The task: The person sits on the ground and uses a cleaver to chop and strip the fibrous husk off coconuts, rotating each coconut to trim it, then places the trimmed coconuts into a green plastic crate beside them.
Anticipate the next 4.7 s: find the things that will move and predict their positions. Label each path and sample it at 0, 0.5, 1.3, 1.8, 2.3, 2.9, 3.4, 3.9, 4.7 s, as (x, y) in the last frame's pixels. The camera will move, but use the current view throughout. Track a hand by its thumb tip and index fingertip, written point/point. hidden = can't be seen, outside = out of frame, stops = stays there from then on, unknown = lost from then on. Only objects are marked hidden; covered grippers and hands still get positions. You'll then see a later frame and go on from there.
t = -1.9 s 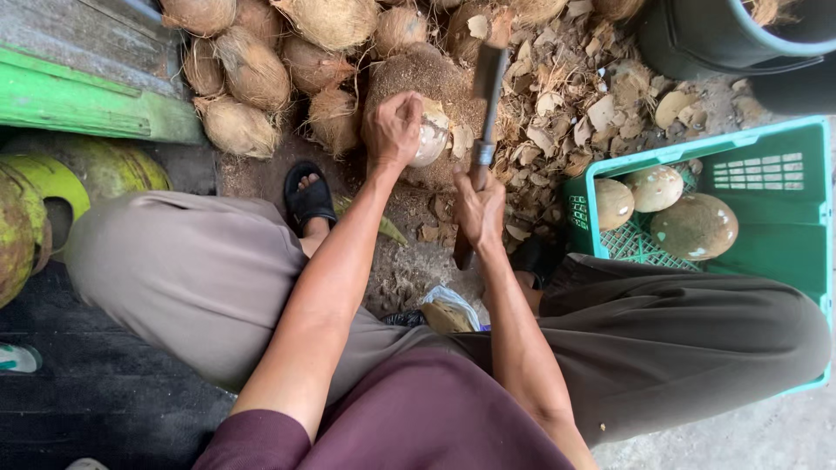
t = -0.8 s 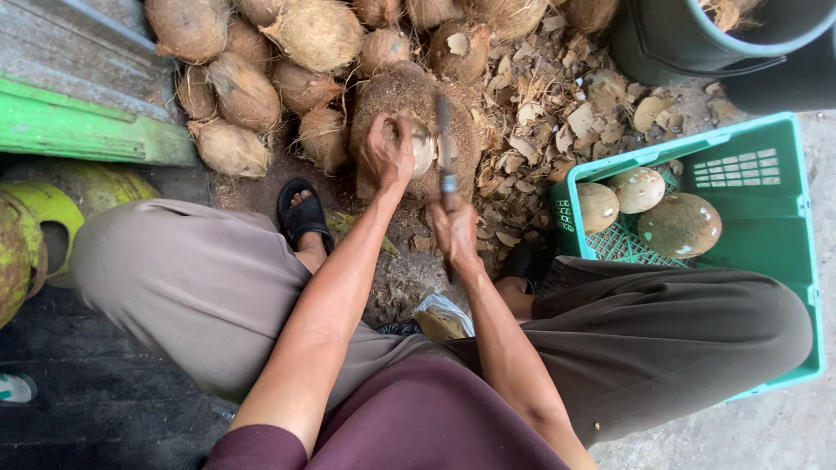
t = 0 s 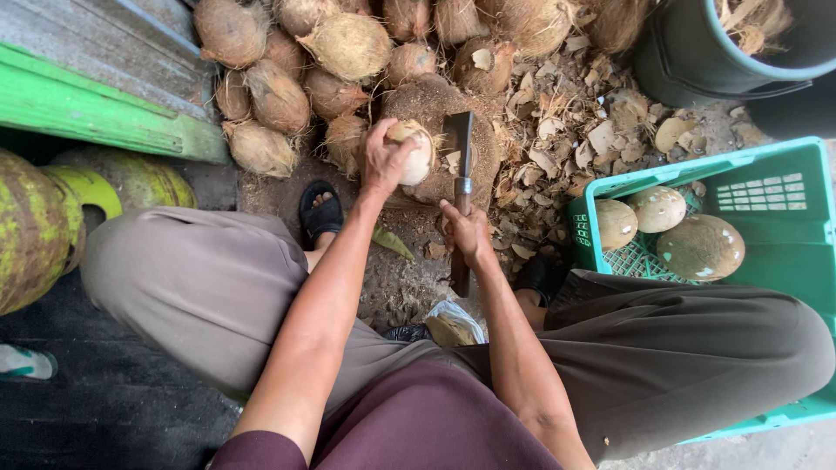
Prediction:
left hand: (420, 135)/(401, 120) (424, 122)/(408, 118) (411, 130)/(410, 126) (421, 130)/(421, 130) (414, 132)/(411, 120) (403, 115)/(402, 131) (417, 116)/(409, 132) (412, 129)/(412, 120) (405, 126)/(398, 130)
right hand: (439, 200)/(447, 213) (438, 194)/(445, 211) (437, 219)/(441, 226) (440, 207)/(437, 214) (434, 212)/(444, 226) (446, 209)/(449, 224) (443, 206)/(444, 221) (453, 217)/(471, 225) (442, 208)/(453, 223)

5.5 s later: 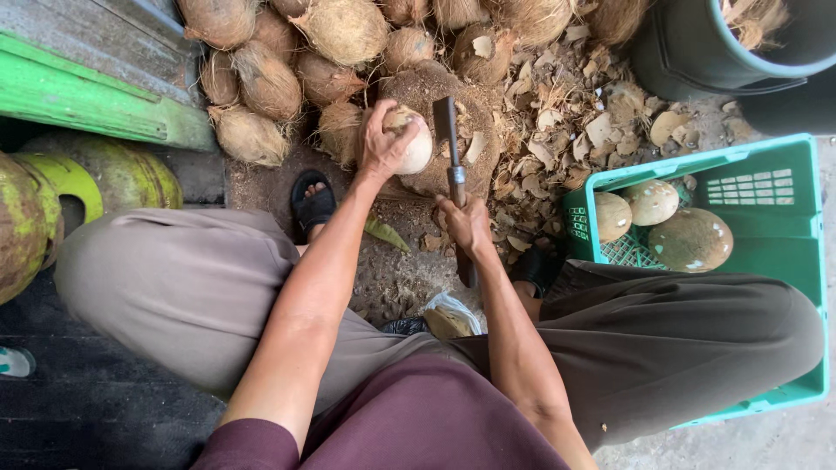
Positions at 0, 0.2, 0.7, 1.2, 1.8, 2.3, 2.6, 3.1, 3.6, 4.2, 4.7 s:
cleaver with wooden handle: (456, 178) (480, 160) (474, 165) (455, 185) (468, 183) (491, 166) (482, 161) (484, 156) (472, 172) (464, 170) (478, 164)
left hand: (422, 119)/(400, 106) (410, 111)/(396, 122) (405, 106)/(390, 117) (415, 112)/(392, 103) (417, 128)/(368, 121) (424, 125)/(399, 107) (403, 102)/(404, 111) (412, 114)/(406, 109) (411, 110)/(409, 108) stops
right hand: (438, 192)/(448, 207) (454, 181)/(461, 200) (452, 185)/(458, 198) (440, 201)/(443, 209) (468, 198)/(469, 209) (471, 185)/(478, 194) (463, 179)/(472, 191) (456, 178)/(464, 201) (448, 184)/(458, 207) (445, 188)/(455, 207) (454, 183)/(457, 199)

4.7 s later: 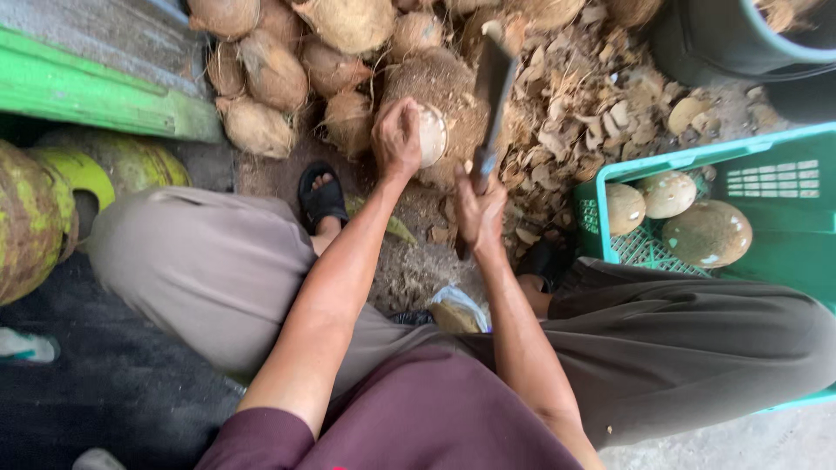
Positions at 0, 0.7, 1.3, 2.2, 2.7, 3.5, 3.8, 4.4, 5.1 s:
cleaver with wooden handle: (485, 157) (482, 157) (459, 172) (485, 159) (469, 179) (459, 179) (474, 163) (462, 177) (491, 159)
left hand: (411, 101)/(411, 98) (413, 99)/(414, 98) (408, 103)/(410, 108) (413, 112)/(407, 102) (426, 106)/(413, 107) (416, 99)/(406, 107) (418, 100)/(400, 102) (425, 115)/(413, 110) (419, 124)/(412, 114)
right hand: (459, 176)/(462, 192) (459, 176)/(466, 196) (445, 184)/(452, 202) (461, 184)/(464, 200) (457, 201)/(464, 212) (445, 196)/(449, 210) (452, 183)/(455, 199) (448, 203)/(456, 214) (461, 186)/(466, 202)

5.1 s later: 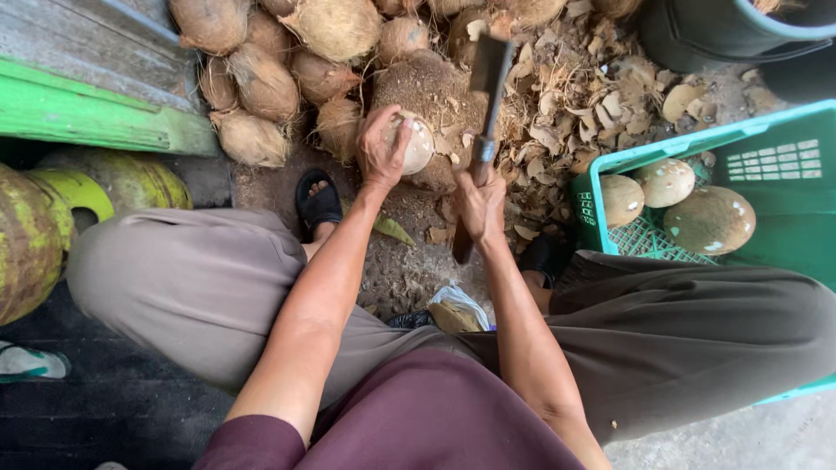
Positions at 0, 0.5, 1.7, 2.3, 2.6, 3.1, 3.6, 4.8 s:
cleaver with wooden handle: (483, 149) (475, 160) (453, 178) (447, 179) (501, 157) (472, 162) (453, 170) (452, 170)
left hand: (409, 117)/(403, 108) (408, 117)/(398, 101) (410, 121)/(399, 113) (404, 119)/(392, 104) (425, 137)/(378, 104) (410, 107)/(408, 106) (403, 96)/(407, 104) (404, 104)/(404, 105)
right hand: (455, 178)/(461, 193) (448, 184)/(452, 198) (437, 202)/(446, 209) (433, 203)/(439, 212) (473, 173)/(469, 185) (454, 182)/(467, 199) (449, 189)/(453, 204) (440, 189)/(442, 199)

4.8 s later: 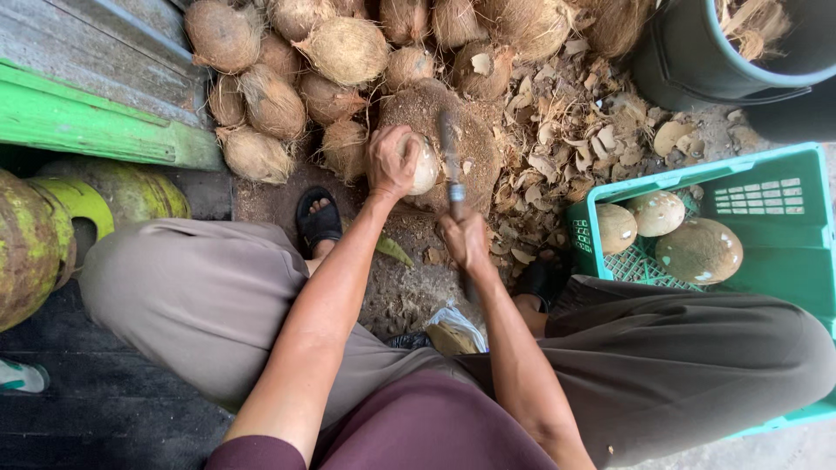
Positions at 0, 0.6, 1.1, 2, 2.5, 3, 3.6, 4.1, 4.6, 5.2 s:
pale dehusked coconut: (411, 163) (409, 164) (412, 165) (417, 170) (412, 154) (410, 151) (406, 146) (408, 149) stops
cleaver with wooden handle: (456, 193) (455, 196) (460, 193) (480, 186) (466, 191) (459, 180) (459, 174) (453, 178) (451, 187) (476, 187)
left hand: (413, 129)/(412, 130) (412, 137)/(409, 124) (414, 137)/(411, 130) (435, 143)/(413, 147) (416, 109)/(414, 127) (409, 100)/(410, 110) (399, 101)/(404, 128) (399, 100)/(397, 122) (409, 104)/(403, 114) (442, 126)/(399, 106)
right hand: (443, 211)/(445, 221) (444, 217)/(446, 226) (446, 213)/(453, 226) (460, 206)/(467, 224) (449, 209)/(454, 223) (445, 199)/(451, 217) (441, 193)/(450, 209) (444, 204)/(454, 219) (450, 206)/(452, 220) (457, 203)/(466, 220)

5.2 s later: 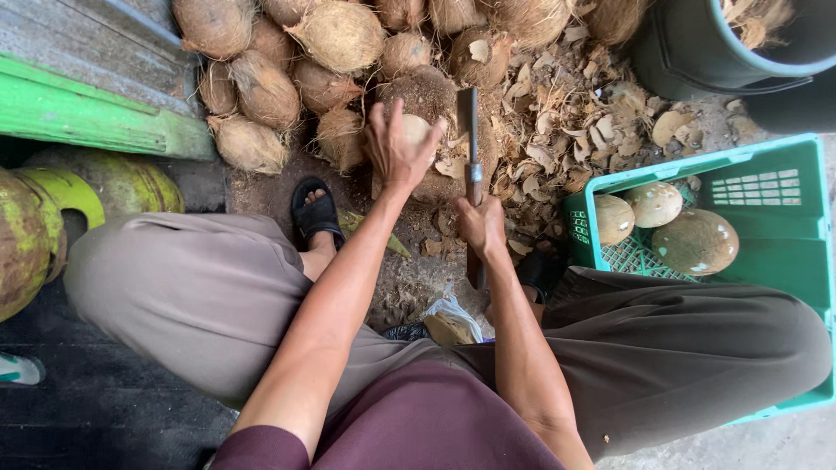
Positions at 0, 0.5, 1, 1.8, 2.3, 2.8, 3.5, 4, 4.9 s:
cleaver with wooden handle: (474, 176) (458, 182) (461, 182) (465, 182) (481, 179) (462, 169) (455, 162) (452, 166) (476, 168)
left hand: (440, 115)/(397, 93) (417, 101)/(414, 123) (426, 105)/(422, 108) (439, 123)/(429, 118) (432, 118)/(418, 110) (404, 93)/(405, 107) (400, 103)/(400, 112) (409, 106)/(403, 104) (414, 104)/(405, 110)
right hand: (455, 193)/(463, 210) (444, 200)/(451, 215) (445, 197)/(455, 213) (449, 209)/(458, 221) (460, 198)/(466, 216) (443, 189)/(446, 203) (435, 178)/(445, 198) (436, 184)/(444, 201) (456, 190)/(463, 209)

